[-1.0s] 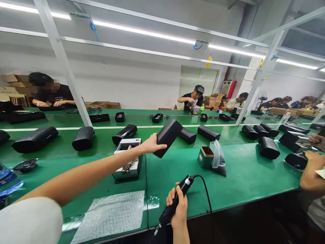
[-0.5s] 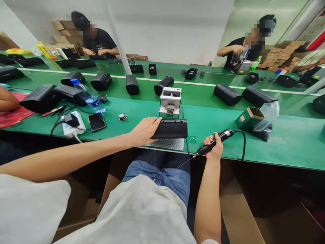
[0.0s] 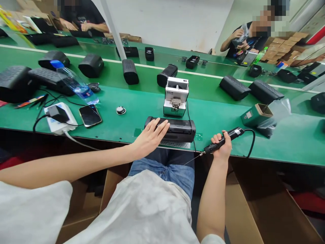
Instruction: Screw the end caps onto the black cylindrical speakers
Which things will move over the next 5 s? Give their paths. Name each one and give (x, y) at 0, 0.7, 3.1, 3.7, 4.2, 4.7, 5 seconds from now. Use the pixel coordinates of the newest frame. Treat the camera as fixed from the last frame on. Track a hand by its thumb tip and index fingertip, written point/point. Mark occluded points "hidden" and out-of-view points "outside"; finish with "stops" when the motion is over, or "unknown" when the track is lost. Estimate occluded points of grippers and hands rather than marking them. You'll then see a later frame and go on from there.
black cylindrical speaker: (171, 129) (170, 130) (164, 125) (171, 130) (171, 130) (170, 130) (168, 130)
black corded electric screwdriver: (222, 141) (210, 143) (191, 63) (186, 54) (175, 69) (145, 70) (137, 68)
left hand: (157, 137)/(170, 124) (181, 149)/(191, 121) (156, 147)/(149, 110) (158, 145)/(155, 115) (159, 145)/(157, 117) (159, 144)/(158, 118) (159, 141)/(159, 123)
right hand: (226, 128)/(220, 127) (198, 137)/(204, 135) (189, 52)/(183, 45) (180, 51)/(182, 45) (170, 45)/(180, 58) (142, 51)/(143, 57) (130, 76)/(136, 74)

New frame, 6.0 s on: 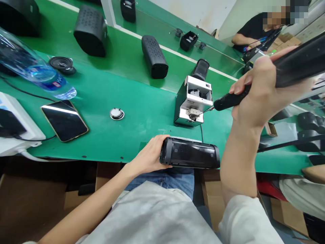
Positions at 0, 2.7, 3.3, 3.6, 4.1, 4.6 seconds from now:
black corded electric screwdriver: (272, 78) (257, 117) (237, 123) (244, 117) (273, 75) (272, 87)
right hand: (258, 64)/(263, 64) (240, 102)/(255, 93) (213, 117)/(229, 115) (218, 114)/(233, 108) (254, 63)/(262, 66) (258, 77)/(267, 74)

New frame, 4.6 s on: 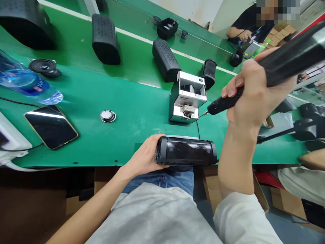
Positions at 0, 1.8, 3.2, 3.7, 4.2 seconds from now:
black corded electric screwdriver: (264, 76) (285, 92) (307, 116) (293, 104) (277, 91)
right hand: (249, 66)/(259, 63) (279, 67)/(300, 68) (302, 105)/(319, 95) unknown

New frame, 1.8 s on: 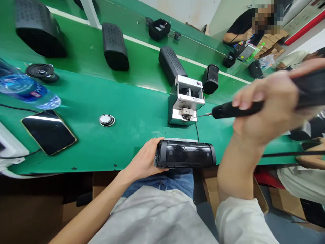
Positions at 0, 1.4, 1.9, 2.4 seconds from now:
black corded electric screwdriver: (279, 98) (301, 120) (287, 109) (272, 97)
right hand: (273, 75)/(293, 77) (296, 110)/(311, 100) unknown

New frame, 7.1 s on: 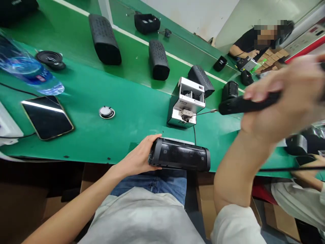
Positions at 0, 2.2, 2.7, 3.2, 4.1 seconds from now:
black cylindrical speaker: (180, 155) (180, 155) (179, 156) (174, 158) (180, 155)
black corded electric screwdriver: (279, 95) (279, 111) (239, 186) (162, 195) (278, 148)
right hand: (318, 57)/(313, 69) (275, 91)/(293, 89) unknown

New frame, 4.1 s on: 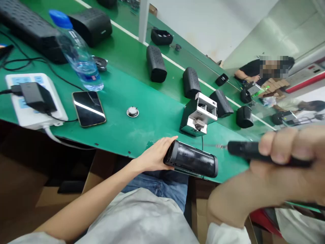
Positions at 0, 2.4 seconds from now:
black corded electric screwdriver: (284, 153) (284, 109)
right hand: (310, 131)/(317, 136) (299, 104)/(304, 95)

